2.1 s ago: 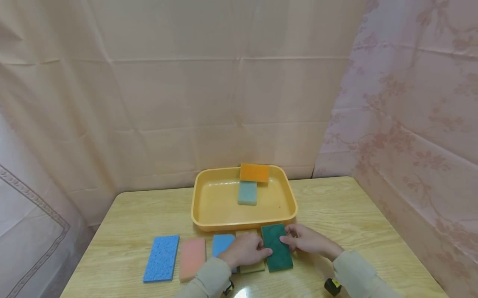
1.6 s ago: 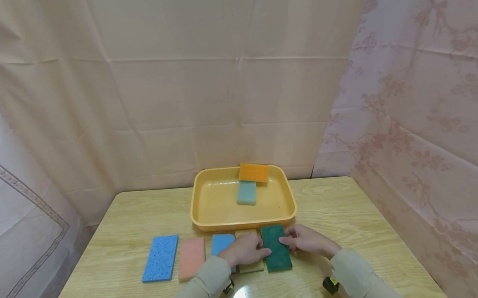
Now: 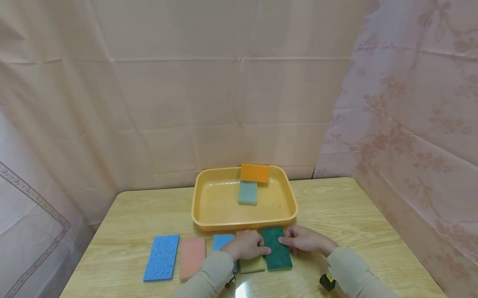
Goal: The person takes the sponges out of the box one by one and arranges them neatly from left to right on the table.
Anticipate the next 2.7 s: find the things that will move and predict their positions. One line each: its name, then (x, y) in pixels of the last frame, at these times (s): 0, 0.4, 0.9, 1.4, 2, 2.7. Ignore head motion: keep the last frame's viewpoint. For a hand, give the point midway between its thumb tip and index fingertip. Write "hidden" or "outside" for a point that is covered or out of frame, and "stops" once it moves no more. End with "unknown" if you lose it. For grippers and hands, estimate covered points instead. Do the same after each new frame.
left hand: (264, 252) (265, 252) (264, 252) (266, 253) (271, 242) (261, 186)
right hand: (284, 242) (284, 242) (284, 243) (285, 242) (282, 213) (261, 171)

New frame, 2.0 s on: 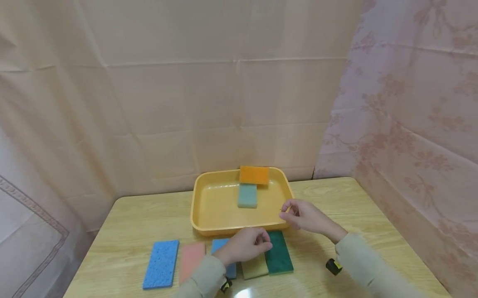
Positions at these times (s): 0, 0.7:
left hand: (271, 245) (260, 188)
right hand: (282, 216) (260, 173)

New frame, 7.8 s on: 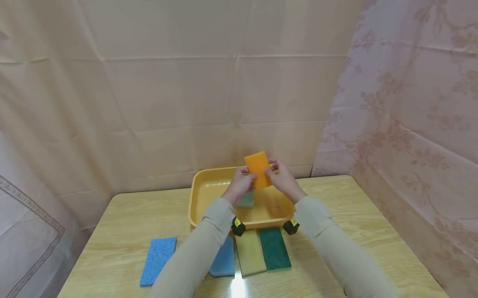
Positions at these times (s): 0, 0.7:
orange sponge: (259, 171) (268, 175)
right hand: (267, 165) (276, 170)

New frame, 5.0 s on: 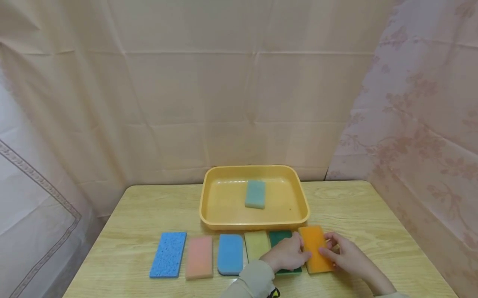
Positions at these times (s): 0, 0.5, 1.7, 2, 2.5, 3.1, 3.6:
left hand: (308, 252) (306, 251) (306, 250) (306, 250) (299, 230) (275, 203) (261, 190)
right hand: (321, 243) (318, 244) (318, 244) (320, 242) (321, 226) (310, 200) (300, 194)

